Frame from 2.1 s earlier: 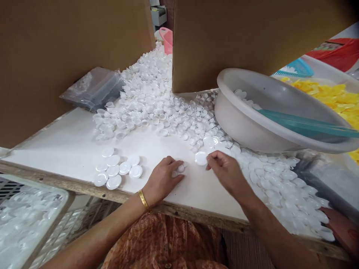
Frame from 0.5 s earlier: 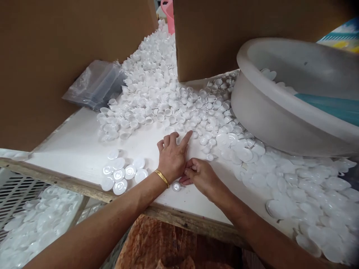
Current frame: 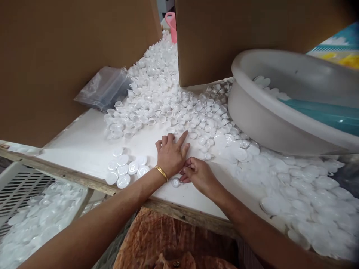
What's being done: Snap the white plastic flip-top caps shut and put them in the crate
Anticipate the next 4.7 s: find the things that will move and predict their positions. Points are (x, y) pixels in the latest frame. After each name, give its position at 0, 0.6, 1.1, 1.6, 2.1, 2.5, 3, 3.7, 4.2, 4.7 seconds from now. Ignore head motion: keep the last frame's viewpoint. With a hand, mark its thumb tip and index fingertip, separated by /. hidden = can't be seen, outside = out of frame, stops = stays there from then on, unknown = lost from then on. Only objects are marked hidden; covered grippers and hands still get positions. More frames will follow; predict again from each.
white plastic cap: hidden hidden (226, 153) (193, 171) (177, 172) (179, 174) (176, 176) (178, 171) hidden hidden
left hand: (188, 145)/(187, 132) (178, 145)/(178, 135) (154, 154)/(153, 149) (183, 176)/(184, 162) (175, 171)/(178, 170) (176, 171)/(181, 172) (175, 173)/(182, 172) (178, 170)/(180, 170) (180, 150)/(182, 139) (191, 151)/(197, 135)
right hand: (184, 169)/(184, 169) (174, 169)/(173, 168) (228, 158)/(229, 149) (196, 178)/(196, 165) (178, 180)/(177, 168) (179, 180)/(178, 170) (185, 175)/(183, 175) (185, 175)/(185, 175) (185, 175)/(185, 176) (188, 174)/(181, 156)

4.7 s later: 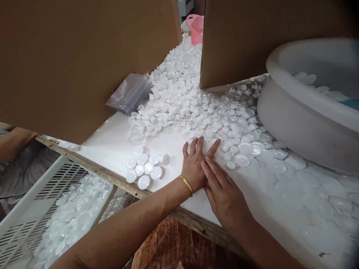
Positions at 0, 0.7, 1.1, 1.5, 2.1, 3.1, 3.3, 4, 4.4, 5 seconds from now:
bunch of closed white caps: (143, 168) (143, 168) (143, 168) (143, 173) (142, 167) (65, 212) hidden hidden hidden hidden
small white open cap: hidden hidden hidden hidden hidden hidden hidden hidden (212, 168) (211, 177)
small white open cap: hidden hidden hidden hidden hidden hidden hidden hidden (194, 172) (187, 179)
left hand: (212, 158)/(220, 141) (200, 157)/(201, 139) (142, 163)/(139, 142) (138, 190)/(141, 149) (140, 178)/(148, 150) unknown
right hand: (210, 183)/(203, 163) (196, 186)/(187, 169) (171, 180)/(161, 160) (156, 190)/(147, 153) (147, 177)/(147, 150) (65, 226)/(60, 202) (119, 191)/(117, 172) (224, 163)/(220, 151) (224, 166)/(217, 155) (215, 181)/(205, 171)

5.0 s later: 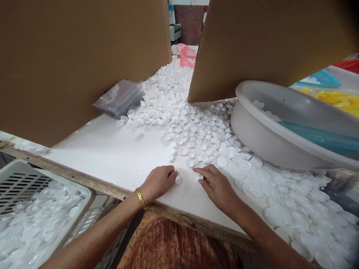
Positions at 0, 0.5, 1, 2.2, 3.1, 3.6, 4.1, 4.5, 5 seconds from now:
small white open cap: (199, 176) (198, 197) stops
left hand: (177, 172)/(172, 183) (173, 162)/(172, 161) (175, 154)/(169, 161) (177, 148)/(175, 154) (167, 146)/(166, 149) (177, 145)/(178, 144) (165, 146)/(167, 144) (165, 138)/(166, 140) (162, 133)/(161, 133)
right hand: (202, 179)/(194, 171) (204, 183)/(195, 180) (192, 172)/(190, 176) (191, 154)/(190, 158) (196, 162)/(193, 160) (197, 152)/(195, 149) (196, 147)/(196, 153) (186, 142)/(186, 139) (189, 145)/(185, 142)

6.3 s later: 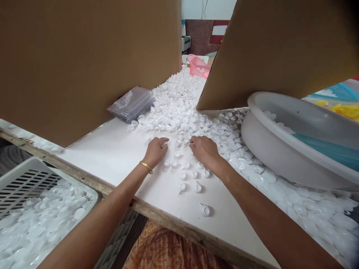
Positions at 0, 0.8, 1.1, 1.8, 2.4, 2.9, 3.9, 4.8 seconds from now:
white plastic cap: hidden hidden hidden hidden hidden hidden (159, 161) (158, 171)
left hand: (165, 145)/(169, 140) (180, 143)/(180, 140) (170, 146)/(171, 145) (171, 146)/(172, 142) (207, 217)/(218, 205) (203, 186)/(206, 179) (158, 162)/(158, 164) (154, 178)/(160, 170)
right hand: (192, 144)/(192, 145) (187, 143)/(185, 141) (188, 147)/(185, 148) (237, 177)/(241, 157) (244, 201)/(239, 194) (219, 214)/(216, 192) (176, 178)/(173, 169) (159, 173)/(163, 169)

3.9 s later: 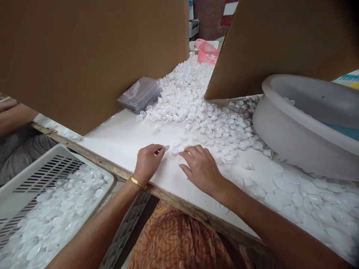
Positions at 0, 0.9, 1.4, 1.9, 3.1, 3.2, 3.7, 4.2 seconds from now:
white plastic cap: (167, 148) (167, 157) (166, 158) hidden hidden hidden hidden hidden
left hand: (165, 148)/(165, 150) (162, 164)/(167, 156) (163, 163)/(167, 158) (164, 167)/(168, 156) (167, 144)/(169, 133) (168, 144)/(168, 132) (160, 139)/(155, 131) (161, 141)/(160, 141)
right hand: (183, 163)/(180, 155) (166, 159)/(170, 156) (167, 159)/(164, 154) (170, 167)/(163, 157) (160, 186)/(154, 175) (160, 186)/(154, 174) (205, 165)/(198, 163) (225, 206)/(222, 198)

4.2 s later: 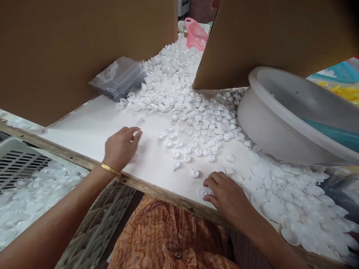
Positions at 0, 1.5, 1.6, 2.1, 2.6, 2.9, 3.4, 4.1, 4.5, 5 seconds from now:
white plastic cap: (205, 193) (157, 159) (156, 160) hidden hidden hidden (137, 156) (122, 157) stops
white plastic cap: hidden hidden hidden hidden hidden hidden hidden hidden (224, 170) (166, 154)
left hand: (143, 134)/(143, 133) (157, 160)/(158, 159) (156, 158)/(157, 155) (166, 138)/(169, 123) (167, 137)/(166, 123) (168, 140)/(167, 124) (139, 133)/(140, 124) (175, 166)/(181, 161) (150, 153)/(156, 150) (167, 148)/(169, 158)
right hand: (208, 195)/(206, 188) (166, 168)/(161, 164) (167, 168)/(160, 163) (169, 170)/(163, 164) (164, 167)/(157, 151) (176, 161)/(169, 149) (201, 179)/(199, 168) (219, 186)/(213, 179) (228, 169)/(221, 164) (173, 155)/(167, 154)

